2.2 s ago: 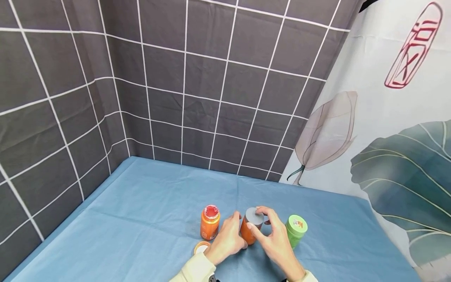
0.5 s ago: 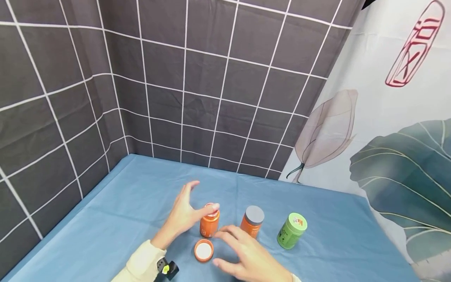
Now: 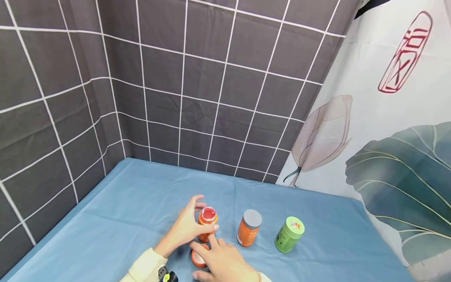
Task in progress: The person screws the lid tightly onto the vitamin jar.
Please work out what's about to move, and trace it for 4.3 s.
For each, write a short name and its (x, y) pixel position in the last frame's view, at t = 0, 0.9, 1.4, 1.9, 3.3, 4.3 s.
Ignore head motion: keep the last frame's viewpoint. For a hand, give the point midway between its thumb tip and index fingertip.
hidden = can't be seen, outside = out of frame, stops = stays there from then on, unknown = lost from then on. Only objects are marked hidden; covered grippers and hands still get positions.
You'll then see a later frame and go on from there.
orange jar lid: (200, 255) (202, 263) (201, 261) (204, 249) (208, 208) (208, 210)
left hand: (213, 211) (217, 222) stops
right hand: (192, 263) (201, 272) (194, 270) (199, 257) (210, 215) (209, 215)

